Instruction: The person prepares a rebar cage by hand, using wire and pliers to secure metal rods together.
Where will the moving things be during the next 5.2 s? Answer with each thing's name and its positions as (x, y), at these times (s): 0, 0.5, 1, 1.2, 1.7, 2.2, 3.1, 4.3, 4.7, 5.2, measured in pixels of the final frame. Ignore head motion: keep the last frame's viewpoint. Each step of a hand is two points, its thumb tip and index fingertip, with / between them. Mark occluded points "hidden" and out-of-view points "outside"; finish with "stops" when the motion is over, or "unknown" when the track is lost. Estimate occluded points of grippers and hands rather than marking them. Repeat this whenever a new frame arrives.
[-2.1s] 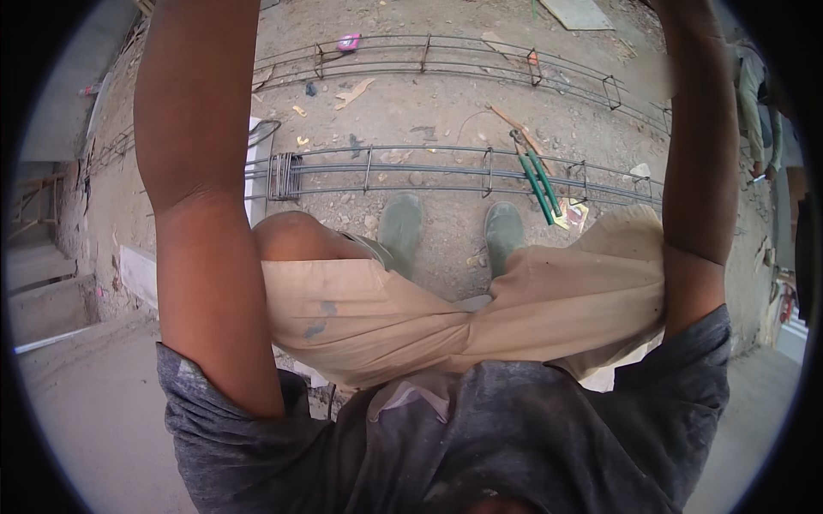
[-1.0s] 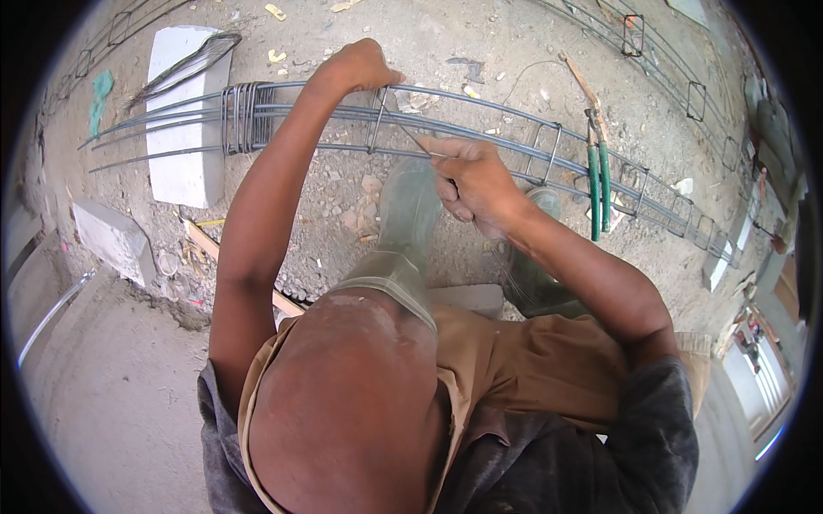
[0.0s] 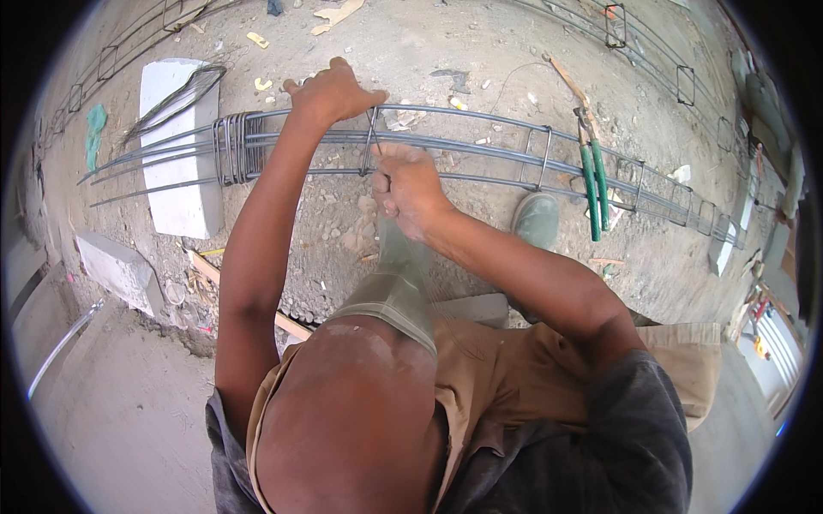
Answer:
green-handled pliers: (593, 177) (593, 177) (593, 177) (593, 177) (593, 177) (593, 177) (593, 177) (593, 177) (588, 159) (498, 79)
piece of thin tie wire: (378, 146) (346, 127) (378, 98) (392, 87) (394, 91) (385, 92) (380, 106) (347, 66) (338, 66) (355, 72)
long rebar cage: (463, 144) (537, 157) (554, 157) (462, 150) (462, 150) (462, 150) (446, 154) (498, 156) (491, 150) (465, 151)
left hand: (383, 100)/(339, 89) (342, 96)/(327, 105) (354, 102)/(352, 106) (379, 97)/(374, 103) (387, 108)/(372, 111) (387, 99)/(367, 102) (380, 115)/(369, 109) (381, 101)/(361, 112) (379, 95)/(361, 107) (403, 110)/(370, 106)
right hand: (377, 159)/(370, 157) (337, 151)/(331, 148) (380, 125)/(377, 115) (406, 87)/(423, 78) (406, 116)/(419, 105) (395, 148)/(403, 121) (394, 123)/(401, 125) (489, 105)/(510, 86) (594, 204)/(609, 169) (561, 84)/(552, 78)

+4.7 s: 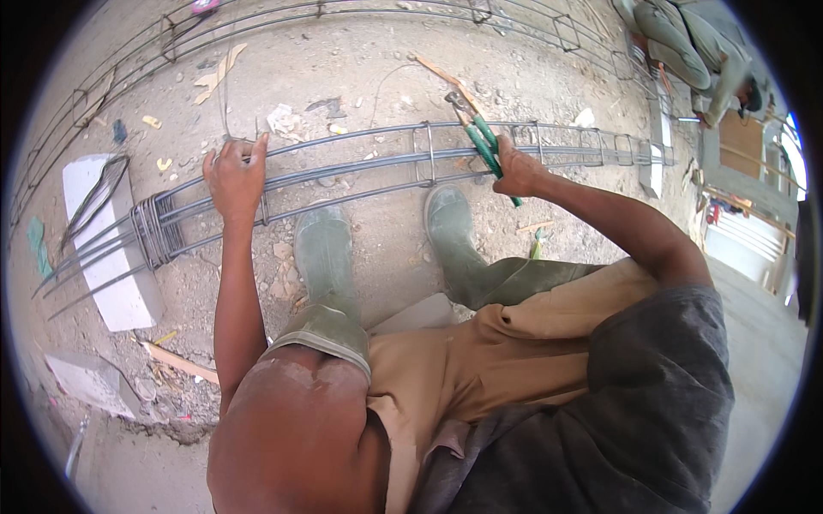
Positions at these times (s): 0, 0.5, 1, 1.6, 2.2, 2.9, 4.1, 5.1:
green-handled pliers: (484, 141) (374, 90) (304, 82) (292, 82) (312, 80) (330, 100) (306, 105) (295, 104)
piece of thin tie wire: (226, 118) (241, 120) (247, 115) (253, 114) (257, 114) (277, 114) hidden (366, 93)
long rebar cage: (379, 159) (359, 166) (360, 170) (364, 167) (368, 164) (374, 168) stops
left hand: (268, 137)/(254, 153) (291, 146)/(261, 150) (295, 150)/(261, 131) (294, 146)/(265, 133) (298, 152)/(265, 137) (295, 157)/(268, 143) (337, 59)/(320, 43) (334, 63)/(312, 52)
right hand: (501, 182)/(508, 144) (434, 77)/(425, 73) (336, 53)/(306, 55) (313, 40)/(299, 35) (364, 44)/(359, 42) (377, 87)/(384, 81) (380, 71)/(382, 63) (350, 27)/(343, 27)

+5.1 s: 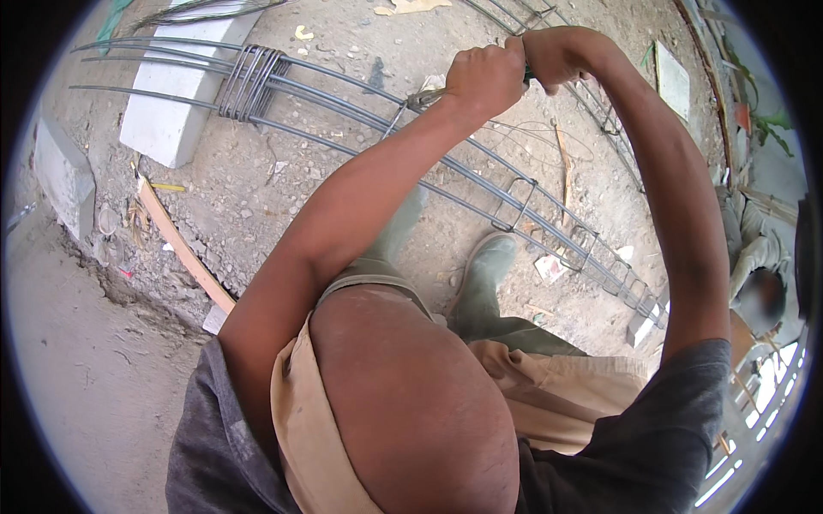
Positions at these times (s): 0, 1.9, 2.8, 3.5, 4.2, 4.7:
green-handled pliers: (463, 87) (557, 114) (494, 174) (505, 158) (551, 126) (551, 126)
piece of thin tie wire: (521, 126) hidden (522, 134) (536, 93) (557, 104) (551, 101)
left hand: (516, 84)/(506, 61) (560, 114)/(570, 67) (525, 133)/(504, 140) (534, 72)/(527, 102) (550, 146)/(544, 138) (551, 117)/(586, 87)
right hand: (552, 72)/(545, 66) (562, 150)/(568, 149) (531, 226)/(515, 205) (554, 223)/(542, 177) (583, 132)/(575, 117) (560, 120)/(547, 125)

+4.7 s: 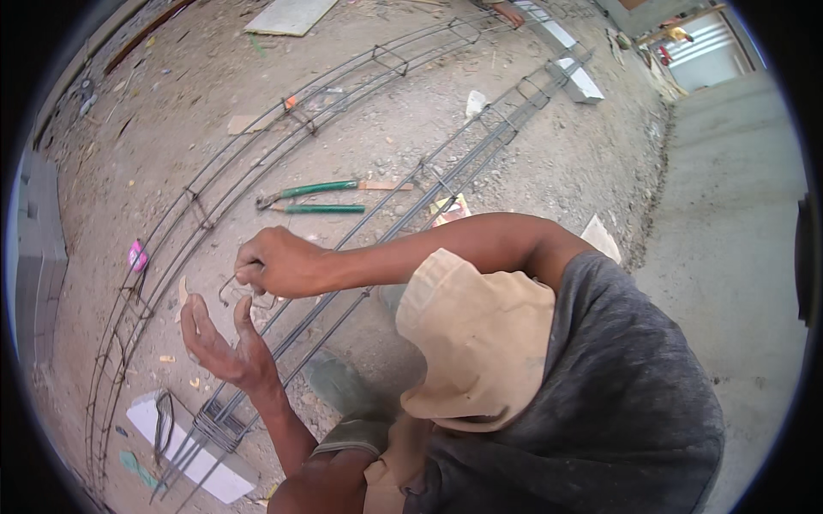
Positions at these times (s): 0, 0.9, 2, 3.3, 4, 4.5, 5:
piece of thin tie wire: (231, 283) (339, 214) hidden hidden hidden hidden hidden
long rebar cage: (379, 229) (379, 229) (354, 261) (437, 207) (405, 234) (367, 274) (338, 291)
bunch of steel stirrups: (220, 423) (220, 423) (217, 431) hidden (283, 332) (278, 336) (280, 338)
left hand: (237, 300)/(198, 298) (228, 343)/(213, 339) (282, 423)/(225, 388) (265, 403)/(224, 362) (350, 308)/(315, 258) (358, 314)/(308, 267) (306, 365)/(261, 312)
right hand: (247, 277)/(255, 280) (341, 210)/(345, 219) (423, 173)/(430, 173) (495, 146)/(497, 154) (531, 118)/(531, 125) (520, 121)/(517, 120) (384, 269)/(362, 232)

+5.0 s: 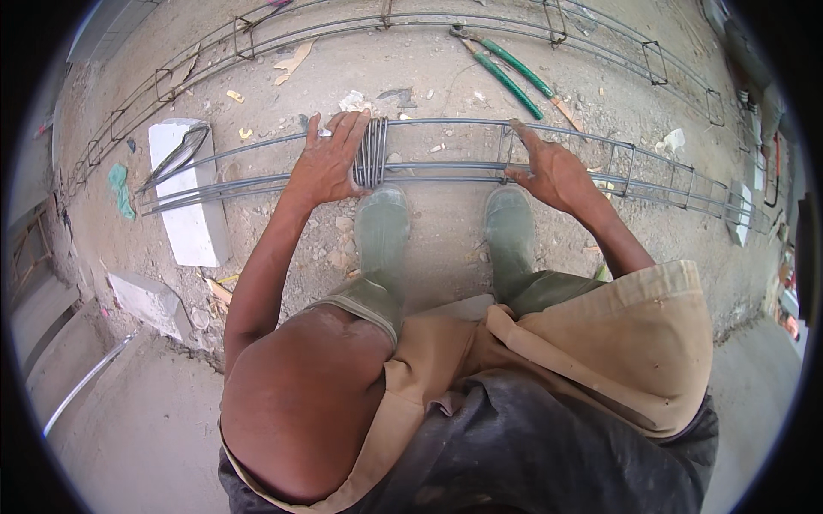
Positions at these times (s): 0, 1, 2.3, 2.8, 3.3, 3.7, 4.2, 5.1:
piece of thin tie wire: hidden hidden (564, 136) hidden hidden hidden (510, 119) (409, 115)
long rebar cage: (463, 154) (441, 158) (453, 159) (465, 155) (449, 155) (433, 155) (417, 159) (417, 159)
bunch of steel stirrups: (368, 152) (304, 163) (223, 180) stops
left hand: (366, 196)/(367, 115) (336, 190)/(316, 128) (378, 194)/(387, 130) (307, 181)/(307, 130) (307, 172)/(307, 126) (310, 160)/(304, 128) (413, 164)/(398, 100) (400, 127)/(396, 104)
right hand: (518, 172)/(524, 126) (541, 153)/(531, 104) (570, 158)/(559, 129) (520, 163)/(510, 120) (546, 170)/(536, 119) (545, 166)/(536, 122) (505, 139)/(474, 147) (430, 137)/(422, 131)

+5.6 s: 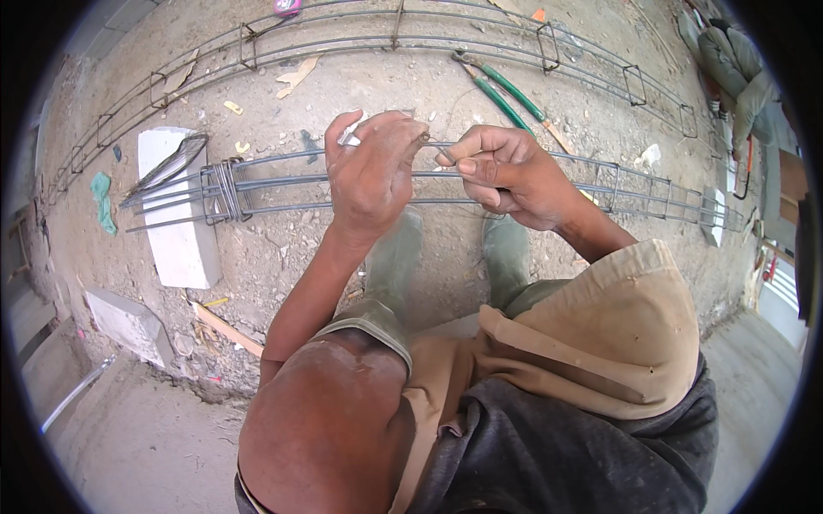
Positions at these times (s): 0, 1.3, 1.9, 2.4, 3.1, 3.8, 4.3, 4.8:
piece of thin tie wire: (437, 148) (449, 152) (415, 140) (428, 127) (418, 142) (404, 127) (384, 146) (423, 160)
left hand: (421, 140)/(417, 126) (439, 165)/(440, 142) (374, 124)/(369, 112) (392, 131)/(402, 129) (389, 133)/(403, 132) (398, 127)/(417, 132) (360, 131)/(377, 130) (416, 160)/(423, 172)
right hand: (463, 167)/(449, 168) (474, 163)/(469, 163) (442, 160)/(437, 155) (469, 152)/(464, 138) (447, 173)/(438, 146) (426, 166)/(412, 173) (419, 167)/(408, 195) (429, 158)/(423, 148)

